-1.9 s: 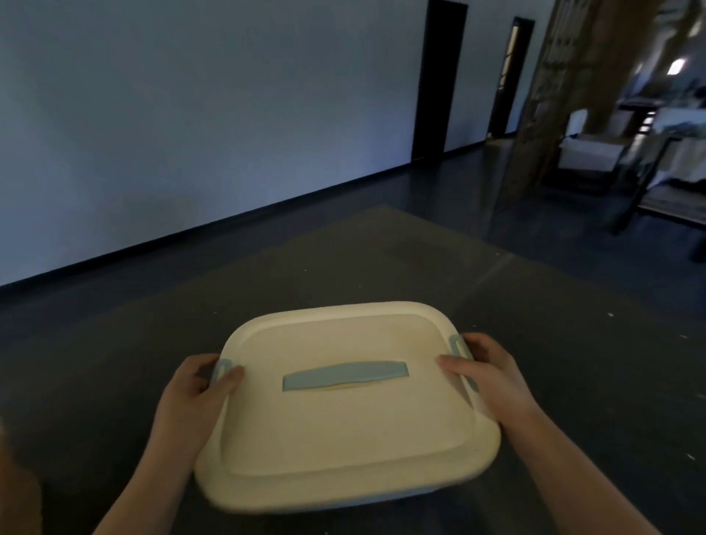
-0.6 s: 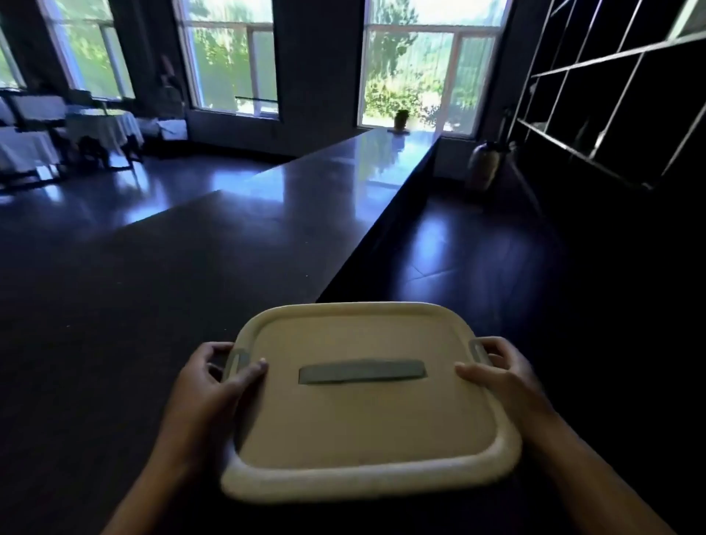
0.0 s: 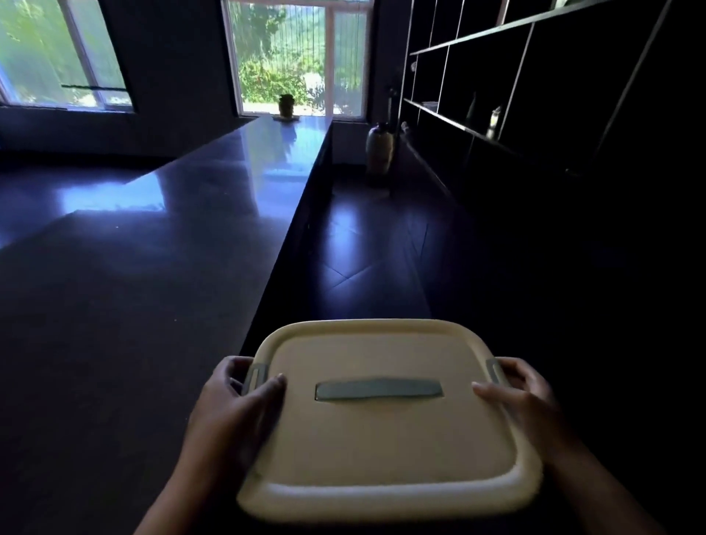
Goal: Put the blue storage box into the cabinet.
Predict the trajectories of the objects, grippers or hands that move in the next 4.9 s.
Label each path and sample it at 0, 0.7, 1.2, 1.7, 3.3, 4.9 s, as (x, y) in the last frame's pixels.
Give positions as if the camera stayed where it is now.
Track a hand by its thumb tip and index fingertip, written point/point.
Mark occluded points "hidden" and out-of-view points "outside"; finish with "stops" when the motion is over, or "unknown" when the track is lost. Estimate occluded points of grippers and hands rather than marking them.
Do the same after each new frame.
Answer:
blue storage box with lid: (383, 414) (407, 247) (394, 201) (392, 176) (399, 142) (431, 142)
left hand: (285, 378)/(265, 363) (359, 227)/(346, 227) (360, 188)/(353, 188) (367, 165)/(362, 168) (387, 134)/(385, 134) (431, 140)/(432, 138)
right hand: (470, 387)/(480, 365) (455, 246)/(468, 240) (435, 206)/(441, 201) (425, 182)/(432, 179) (420, 150)/(427, 150) (439, 151)/(447, 153)

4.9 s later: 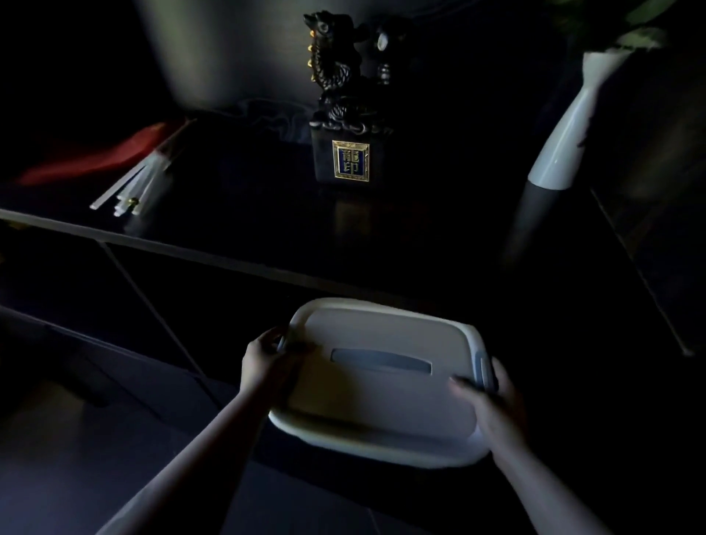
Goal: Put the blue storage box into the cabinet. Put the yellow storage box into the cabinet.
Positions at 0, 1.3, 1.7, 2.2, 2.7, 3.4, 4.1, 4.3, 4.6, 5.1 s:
blue storage box with lid: (381, 381) (356, 338) (343, 335) hidden hidden hidden hidden hidden hidden hidden
left hand: (314, 347)/(296, 330) (348, 366)/(352, 328) (427, 433)/(446, 403) unknown
right hand: (447, 382)/(470, 362) (375, 374)/(394, 336) (458, 462)/(487, 421) unknown

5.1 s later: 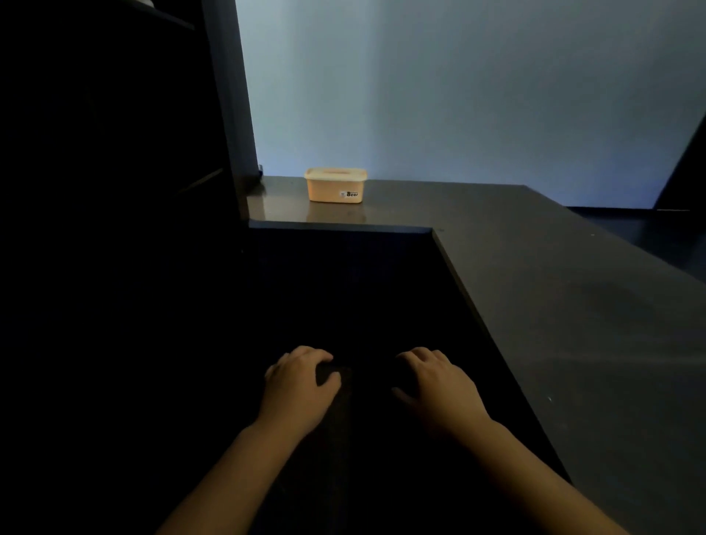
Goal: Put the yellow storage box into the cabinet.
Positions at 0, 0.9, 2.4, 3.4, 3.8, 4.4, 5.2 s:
yellow storage box with lid: (335, 185) (335, 185) (335, 185) (337, 187) (326, 184) (294, 206) (307, 351)
left hand: (336, 367)/(330, 348) (328, 221)/(327, 217) (317, 172)/(314, 169) (314, 174)/(310, 169) (301, 172)/(295, 167) (274, 202)/(261, 197) (357, 355)/(363, 363)
right hand: (392, 384)/(392, 342) (349, 224)/(352, 215) (352, 174)/(357, 172) (359, 175)/(363, 170) (348, 171)/(350, 165) (303, 187)/(298, 180) (261, 303)/(245, 295)

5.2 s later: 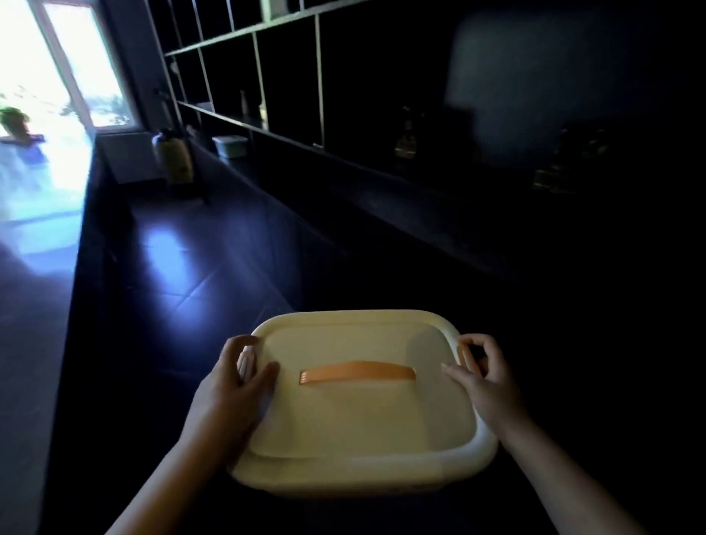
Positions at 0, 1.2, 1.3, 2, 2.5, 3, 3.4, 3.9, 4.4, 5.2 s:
yellow storage box with lid: (362, 397) (186, 224) (184, 215) (160, 180) (145, 162) (156, 151) (165, 148) (200, 151) (227, 158) (231, 152)
left hand: (279, 365)/(264, 348) (136, 215)/(120, 209) (136, 204)/(123, 199) (129, 176)/(110, 175) (118, 157)/(104, 153) (133, 143)/(122, 143) (144, 138)/(140, 136) (184, 139)/(187, 136) (216, 145)/(218, 142) (217, 147)/(223, 148)
right hand: (441, 366)/(455, 346) (224, 205)/(230, 198) (221, 196)/(227, 189) (182, 168)/(188, 160) (166, 153)/(173, 148) (174, 143)/(179, 137) (181, 142)/(188, 138) (209, 144)/(218, 140) (234, 152)/(243, 150) (221, 150)/(226, 150)

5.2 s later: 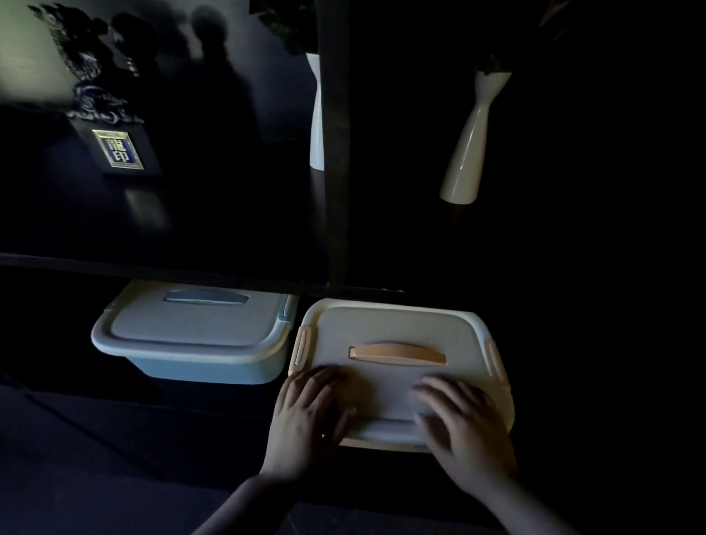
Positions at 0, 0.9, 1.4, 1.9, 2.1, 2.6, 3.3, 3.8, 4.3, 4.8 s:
yellow storage box with lid: (399, 373) (394, 346) stops
black cabinet door: hidden (381, 479) (381, 479) (381, 479) (376, 471) (379, 506) outside outside outside outside
left hand: (352, 410)/(347, 379) (361, 379)/(346, 339) (254, 497)/(258, 461) (257, 493)/(265, 445) (266, 475)/(271, 431) outside/(260, 489) outside outside outside outside/(204, 502)
right hand: (419, 415)/(414, 393) (394, 390)/(399, 358) (313, 486)/(285, 450) (278, 477)/(277, 419) (275, 474)/(277, 416) (269, 523)/(266, 472) outside outside outside outside/(255, 506)

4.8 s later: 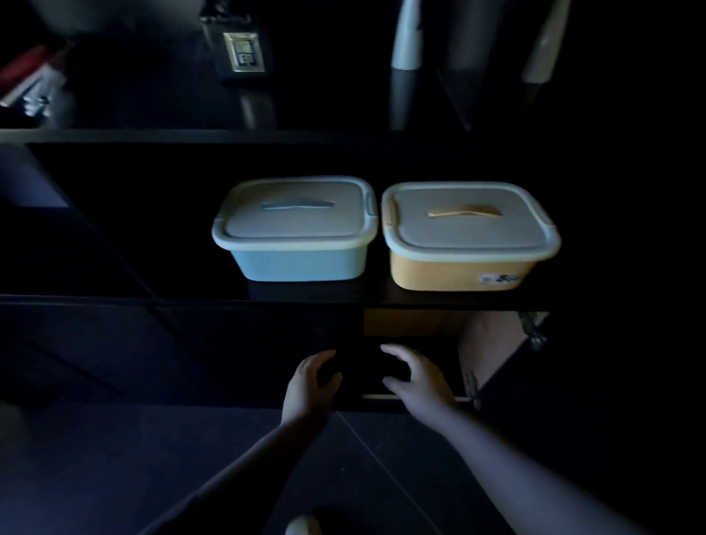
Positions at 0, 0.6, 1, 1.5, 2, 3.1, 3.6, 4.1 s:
blue storage box with lid: (297, 227) (297, 227) (297, 227) (297, 227) (297, 227) (297, 227) (302, 233) (307, 239)
black cabinet door: (270, 355) (270, 355) (267, 359) (254, 380) (220, 407) (149, 389) stops
left hand: (340, 375)/(334, 350) (342, 334)/(331, 308) (337, 340)/(324, 319) (293, 420)/(275, 404) outside (175, 312)/(175, 296) (235, 230)/(222, 217) (239, 234)/(225, 211)
right hand: (384, 377)/(378, 344) (345, 337)/(358, 310) (357, 339)/(358, 312) (321, 406)/(334, 412) outside (254, 307)/(261, 287) (334, 232)/(357, 215) (345, 228)/(367, 215)

